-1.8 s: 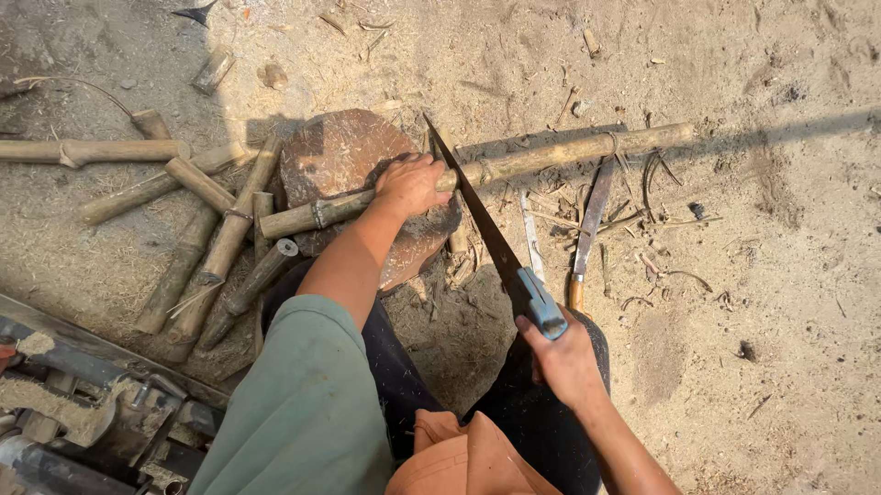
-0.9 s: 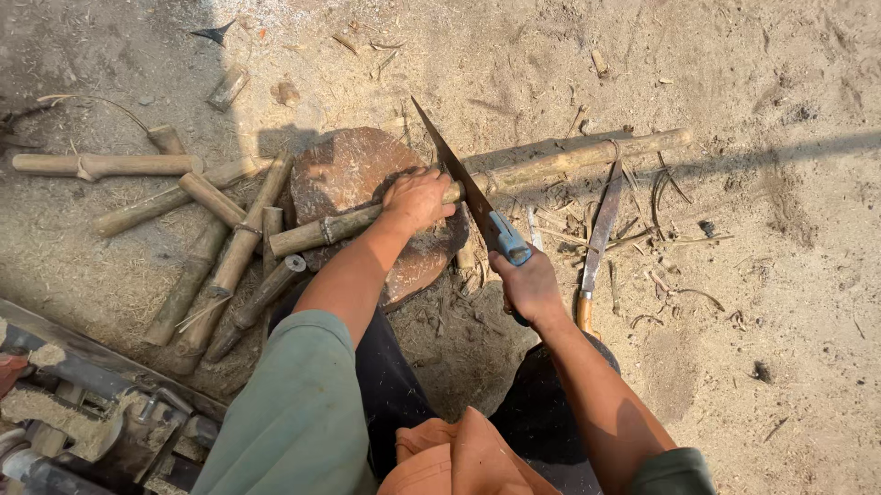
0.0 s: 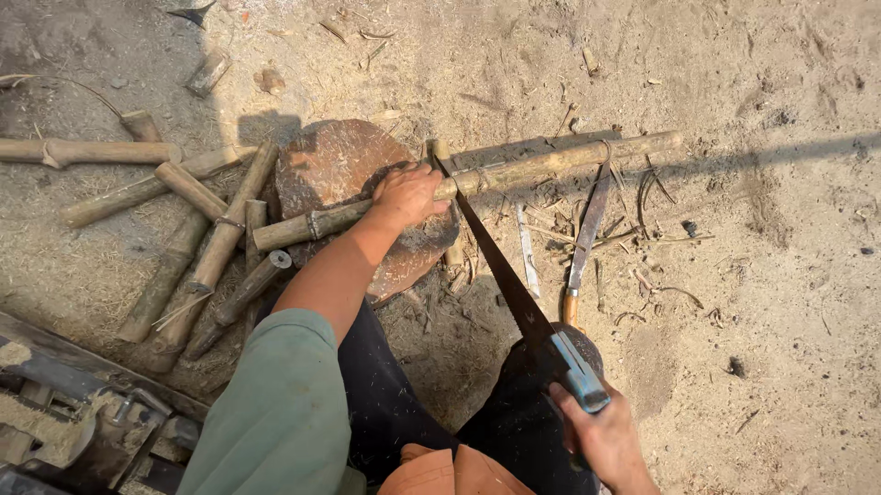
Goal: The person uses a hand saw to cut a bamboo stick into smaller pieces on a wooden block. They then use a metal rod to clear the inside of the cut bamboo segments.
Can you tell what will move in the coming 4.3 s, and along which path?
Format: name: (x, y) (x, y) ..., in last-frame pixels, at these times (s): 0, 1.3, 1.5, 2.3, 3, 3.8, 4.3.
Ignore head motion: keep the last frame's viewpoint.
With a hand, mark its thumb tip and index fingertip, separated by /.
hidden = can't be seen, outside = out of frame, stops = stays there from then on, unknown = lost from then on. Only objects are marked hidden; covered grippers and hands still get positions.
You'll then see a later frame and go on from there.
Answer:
hand saw with blue handle: (530, 313) (482, 203) (506, 254) (573, 265) (672, 340) (644, 299) (566, 309)
short bamboo segment: (352, 214) (350, 206) (351, 206) (339, 199) (446, 119) (525, 104) (287, 171)
long bamboo stick: (567, 159) (544, 153) (543, 154) (543, 132) (543, 132) (556, 138) (392, 160)
left hand: (448, 211)/(433, 181) (443, 200)/(429, 166) (443, 199)/(429, 164) (442, 194)/(425, 164) (480, 131)/(462, 98) (508, 154)/(498, 112) (235, 235)/(225, 173)
right hand: (541, 366)/(550, 359) (499, 259)/(502, 277) (523, 307)/(529, 328) (564, 302)/(559, 308) (631, 357)/(614, 361) (600, 342)/(594, 351) (540, 327)/(549, 321)

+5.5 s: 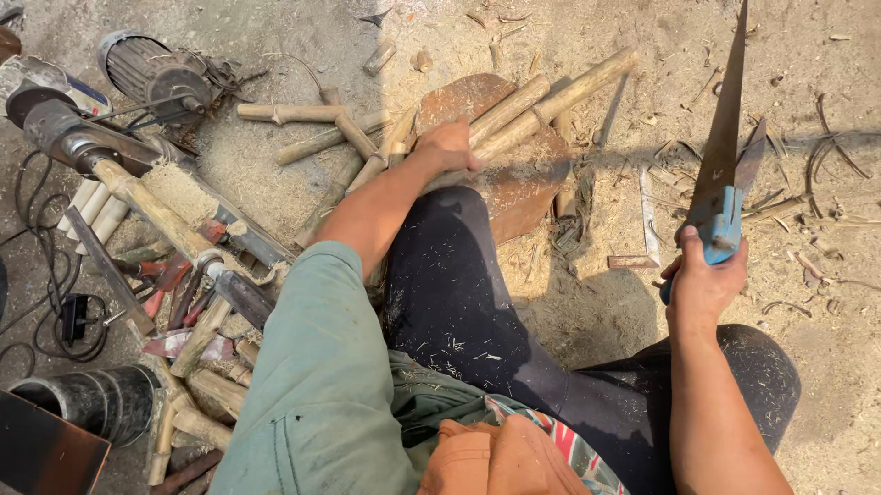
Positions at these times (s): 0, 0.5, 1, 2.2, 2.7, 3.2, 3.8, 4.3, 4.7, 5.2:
hand saw with blue handle: (719, 172) (708, 217) (649, 214) (649, 214) (649, 214) (649, 214) (616, 237) (630, 216) (647, 189) (615, 157)
short bamboo segment: (485, 127) (463, 150) (542, 189) (570, 167) (583, 152) (591, 145) (519, 104) (495, 156) (476, 163) (479, 162)
long bamboo stick: (530, 121) (491, 149) (559, 208) (599, 185) (598, 135) (615, 112) (567, 84) (579, 121) (552, 133) (540, 144)
left hand: (479, 168)/(458, 132) (482, 161)/(466, 154) (542, 199)/(535, 202) (579, 152)/(585, 157) (585, 157)/(623, 156) (596, 147)/(630, 143) (505, 137)/(517, 80) (494, 173)/(524, 117) (482, 173)/(521, 129) (478, 186)/(516, 140)
right hand: (686, 230)/(703, 234) (650, 248)/(670, 250) (550, 224)/(537, 225) (666, 206)/(610, 214) (592, 263)/(616, 220) (592, 220)/(615, 179) (578, 295)/(604, 291) (585, 293)/(617, 279) (666, 235)/(687, 231) (627, 246)/(648, 242)

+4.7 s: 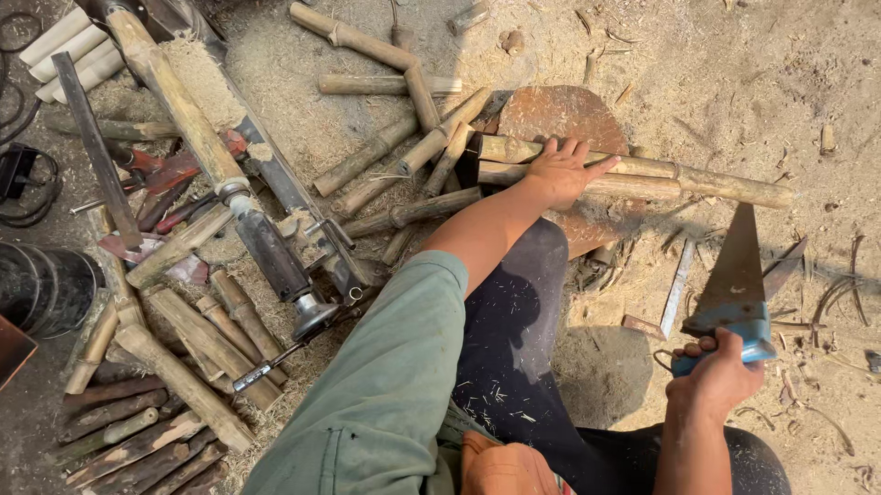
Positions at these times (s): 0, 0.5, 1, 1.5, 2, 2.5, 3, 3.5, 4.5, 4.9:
hand saw with blue handle: (732, 289) (749, 259) (747, 275) (751, 276) (746, 251) (747, 254) (713, 270) (709, 248) (702, 260) (703, 240)
short bamboo segment: (578, 180) (575, 182) (586, 177) (581, 173) (574, 197) (558, 212) stops
long bamboo stick: (636, 169) (633, 177) (657, 179) (650, 179) (658, 192) (634, 192) (636, 199) (629, 203) (631, 208) (627, 216)
left hand: (559, 182)/(622, 157) (550, 195)/(615, 167) (555, 190)/(615, 161) (553, 193)/(611, 164) (565, 209)/(606, 190) (632, 207)/(630, 182) (645, 218)/(647, 183) (641, 219)/(640, 191) (634, 225)/(641, 203) (635, 228)/(642, 206)
right hand: (713, 331)/(733, 335) (689, 336)/(708, 339) (668, 332)/(695, 328) (667, 337)/(691, 328) (665, 305)/(687, 298) (673, 317)/(690, 313) (650, 347)/(675, 341) (656, 340)/(673, 339) (659, 352)/(675, 358) (664, 327)/(677, 330)

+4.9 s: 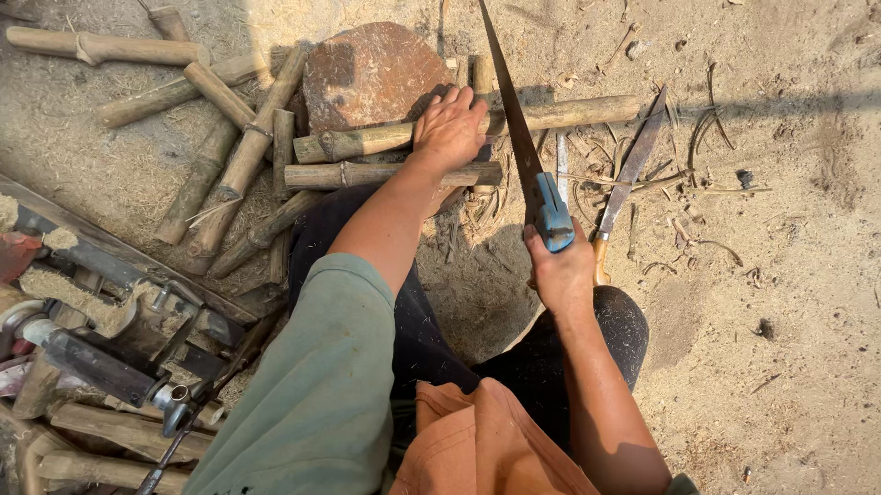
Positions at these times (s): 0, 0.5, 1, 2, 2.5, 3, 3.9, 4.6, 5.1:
hand saw with blue handle: (526, 151) (519, 159) (515, 158) (518, 174) (520, 140) (529, 109) (538, 176) (522, 151) (520, 221)
long bamboo stick: (468, 128) (463, 131) (456, 128) (456, 127) (474, 142) (468, 129) (472, 136) (464, 157) (456, 184)
left hand: (481, 139)/(479, 109) (477, 144)/(473, 116) (472, 142)/(465, 113) (467, 145)/(458, 116) (461, 159)/(463, 135) (450, 134)/(450, 123) (461, 139)/(458, 130) (452, 154)/(451, 151) (442, 195)/(441, 192)
right hand: (530, 244)/(547, 236) (525, 250)/(542, 244) (526, 254)/(539, 250) (523, 265)/(539, 262) (528, 216)/(544, 224) (529, 179)/(541, 189) (554, 265)/(570, 269) (536, 247)/(550, 255) (535, 313)/(550, 311)

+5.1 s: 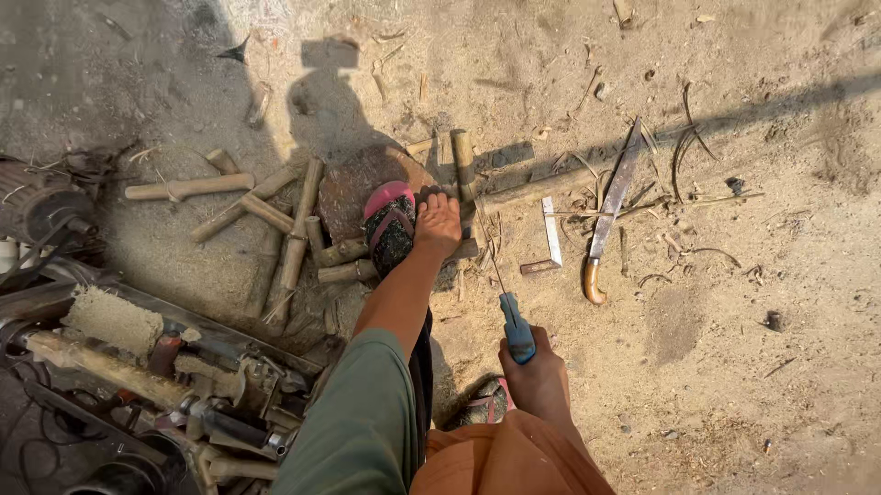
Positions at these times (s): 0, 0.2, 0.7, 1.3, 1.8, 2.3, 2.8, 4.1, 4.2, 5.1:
hand saw with blue handle: (498, 275) (505, 284) (504, 280) (494, 239) (503, 287) (499, 244) (499, 234) (521, 315) (504, 234) (532, 317)
long bamboo stick: (461, 212) (459, 209) (461, 209) (468, 217) (468, 214) (470, 214) (474, 214) (470, 205) (471, 193) (470, 203)
left hand: (448, 225)/(448, 219) (454, 208)/(454, 206) (459, 214)/(458, 211) (459, 216)/(460, 208) (456, 217)/(457, 205) (454, 216)/(457, 209) (457, 222)/(460, 208) (457, 214)/(458, 204) stops
right hand: (504, 359)/(522, 350) (510, 364)/(530, 357) (513, 371)/(533, 368) (502, 316)/(519, 316) (508, 353)/(527, 343) (512, 322)/(529, 318) (509, 307)/(524, 306) (521, 365)/(542, 358) (516, 325)/(533, 324) (538, 391)/(561, 380)

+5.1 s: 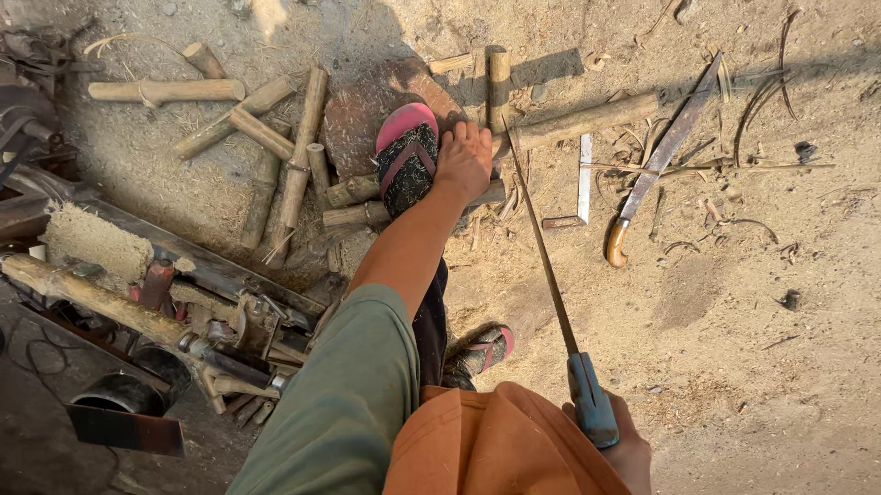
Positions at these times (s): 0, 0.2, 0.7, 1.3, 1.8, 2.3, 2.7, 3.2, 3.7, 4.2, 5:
hand saw with blue handle: (557, 296) (523, 176) (520, 176) (521, 155) (523, 167) (524, 153) (541, 233) (543, 253) (552, 273) (554, 279) (523, 173)
long bamboo stick: (493, 144) (497, 153) (493, 137) (502, 141) (502, 143) (506, 134) (497, 135) (495, 137) (502, 145) (500, 139) (498, 119)
right hand: (557, 378)/(581, 364) (533, 269)/(551, 263) (535, 276)/(552, 276) (536, 253)/(553, 254) (535, 261)/(554, 256) (532, 250)/(549, 252) (546, 325)/(567, 320) (549, 346)/(571, 339) (554, 357)/(573, 350) (556, 359)/(577, 351) (536, 271)/(555, 272)

